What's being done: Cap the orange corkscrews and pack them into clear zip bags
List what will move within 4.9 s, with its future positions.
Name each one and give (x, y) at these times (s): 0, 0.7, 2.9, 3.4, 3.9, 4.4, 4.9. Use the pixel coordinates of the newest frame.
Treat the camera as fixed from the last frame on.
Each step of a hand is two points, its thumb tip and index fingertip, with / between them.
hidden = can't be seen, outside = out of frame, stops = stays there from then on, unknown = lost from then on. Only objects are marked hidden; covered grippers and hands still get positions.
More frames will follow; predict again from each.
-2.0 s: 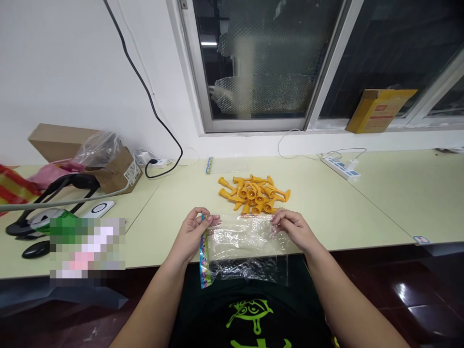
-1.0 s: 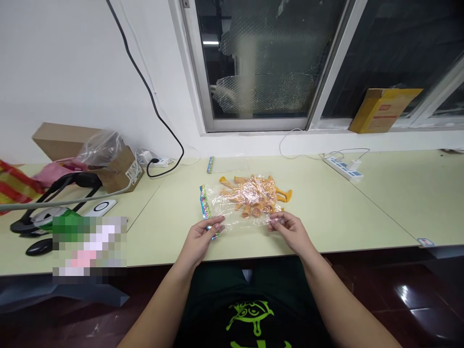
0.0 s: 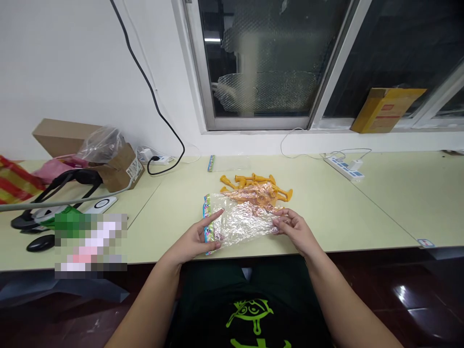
clear zip bag with colorful header: (243, 218) (241, 234) (229, 164) (229, 163) (229, 164) (228, 166) (229, 162)
left hand: (221, 246)/(224, 211) (215, 227)/(215, 215) (217, 166)/(212, 159) (212, 164)/(208, 160) (211, 170)/(209, 165) (211, 160)/(207, 157) (224, 169)/(225, 165)
right hand: (275, 220)/(275, 216) (275, 248)/(266, 237) (284, 187)/(284, 187) (286, 185)/(287, 185) (286, 180)/(287, 184) (275, 166)/(276, 169) (276, 188)/(272, 184)

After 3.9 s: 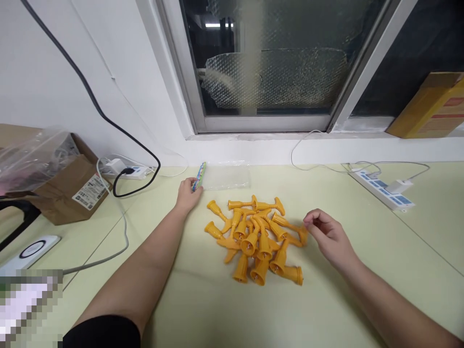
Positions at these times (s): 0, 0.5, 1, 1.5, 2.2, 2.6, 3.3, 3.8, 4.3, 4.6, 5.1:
orange T-handle corkscrew: hidden hidden hidden (282, 211) (282, 210) (257, 215) (243, 244) (242, 238) (223, 232) (223, 233) (236, 256)
orange corkscrew cap: hidden hidden hidden (295, 226) (303, 208) (281, 218) (277, 251) (275, 246) (273, 231) (273, 239) hidden
left hand: (200, 187)/(197, 180) (200, 173)/(196, 169) (214, 194)/(215, 187) (220, 216)/(222, 214) (222, 218)/(223, 217) (224, 223)/(229, 215) (236, 248)/(240, 239) (230, 245)/(244, 242) (226, 235)/(225, 217) (215, 225)/(224, 214) (240, 257)/(245, 237)
right hand: (305, 221)/(305, 225) (286, 190)/(286, 192) (287, 221)/(281, 213) (288, 225)/(287, 218) (297, 207)/(309, 198) (276, 211)/(283, 214) (267, 239)/(273, 237) (269, 246)/(269, 245) (277, 230)/(289, 236) (270, 237)/(273, 219) (253, 256)/(249, 252)

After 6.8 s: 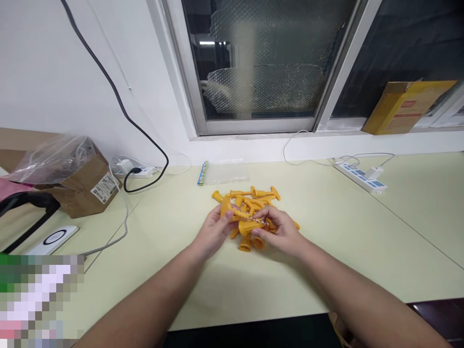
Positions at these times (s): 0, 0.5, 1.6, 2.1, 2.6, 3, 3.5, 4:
orange T-handle corkscrew: (233, 210) (179, 197) (170, 202) (170, 198) (174, 197) (171, 200) stops
orange corkscrew cap: (249, 228) (302, 196) (316, 198) stops
orange T-handle corkscrew: hidden (262, 204) (262, 204) (270, 201) (278, 185) (249, 209) (243, 220) (236, 212)
orange corkscrew cap: hidden (273, 220) (273, 220) (286, 209) (298, 189) (273, 210) (267, 221) (262, 217)
left hand: (232, 210)/(236, 211) (186, 194)/(183, 193) (173, 200)/(162, 196) (173, 201)/(165, 198) (183, 194)/(183, 187) (243, 224)/(254, 221) (238, 224)/(244, 214) (237, 212)/(230, 206)
right hand: (253, 231)/(256, 221) (301, 195)/(302, 193) (275, 212)/(270, 210) (282, 211)/(282, 205) (296, 185)/(300, 186) (270, 200)/(276, 205) (263, 212)/(270, 215) (265, 221)/(258, 214)

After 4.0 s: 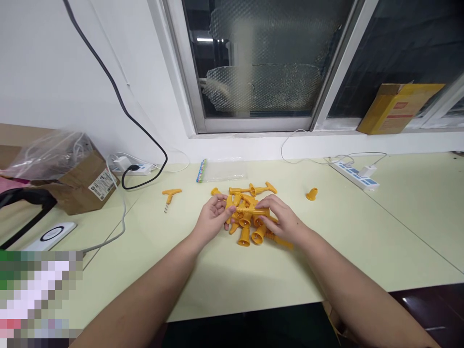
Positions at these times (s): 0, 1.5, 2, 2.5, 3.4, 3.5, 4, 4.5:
orange T-handle corkscrew: (235, 208) (178, 189) (181, 196) stops
orange corkscrew cap: (261, 212) (298, 195) (299, 198) (303, 199) stops
orange T-handle corkscrew: (271, 204) (271, 204) (271, 204) (273, 204) (242, 219) (241, 217) (237, 208) (230, 201)
orange corkscrew cap: (284, 218) (284, 218) (284, 218) (286, 214) (268, 217) (268, 217) (264, 209) (269, 204)
left hand: (236, 207)/(229, 202) (184, 189)/(179, 186) (183, 201)/(185, 196) (182, 199)/(185, 192) (235, 221)/(243, 213) (234, 219)/(240, 205) (232, 206)/(235, 201) (229, 204)/(225, 207)
right hand: (263, 217)/(257, 210) (298, 195)/(301, 191) (290, 195)/(292, 191) (280, 215)/(282, 212) (260, 218)/(260, 218) (260, 218)/(260, 217) (262, 214)/(257, 216) (267, 209)/(266, 211)

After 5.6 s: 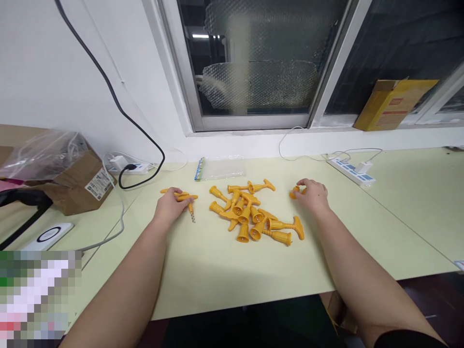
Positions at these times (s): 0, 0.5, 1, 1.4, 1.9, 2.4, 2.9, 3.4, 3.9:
orange T-handle corkscrew: (296, 227) (296, 227) (297, 230) (299, 228) (268, 215) (248, 211) (239, 207) (211, 189) (184, 186)
orange corkscrew cap: (276, 224) (276, 224) (276, 223) (276, 220) (283, 196) (270, 208) (265, 208) (284, 192) (286, 196)
left hand: (194, 198)/(182, 195) (191, 198)/(187, 195) (191, 200)/(187, 190) (187, 199)/(182, 189) (197, 193)/(194, 180) (240, 220)/(250, 215) (232, 207)/(234, 202) (212, 193)/(206, 189) (185, 185)/(176, 181)
right hand: (295, 191)/(297, 188) (273, 217)/(277, 212) (275, 230)/(276, 219) (279, 230)/(274, 218) (278, 193)/(280, 193) (263, 198)/(271, 207) (259, 213)/(264, 210) (279, 194)/(276, 180) (285, 195)/(283, 191)

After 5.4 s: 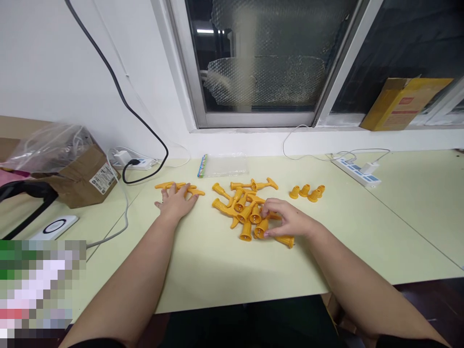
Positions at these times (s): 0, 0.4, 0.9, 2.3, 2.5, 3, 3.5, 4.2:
orange T-handle corkscrew: (269, 215) (266, 217) (279, 225) (240, 203) (238, 200) (239, 200) (235, 201) (193, 202)
orange corkscrew cap: (261, 230) (258, 232) (275, 215) (266, 207) (260, 206) (261, 207) (266, 207) (290, 198)
left hand: (198, 195)/(189, 185) (196, 192)/(188, 185) (196, 188)/(188, 178) (237, 209)/(236, 209) (235, 205)/(234, 209) (233, 208)/(224, 207) (235, 205)/(234, 194) (196, 182)/(191, 181)
right hand: (264, 237)/(265, 222) (258, 251)/(252, 233) (267, 226)/(274, 221) (262, 211)/(267, 206) (260, 212)/(266, 214) (260, 214)/(269, 215) (263, 209)/(260, 204) (288, 198)/(290, 194)

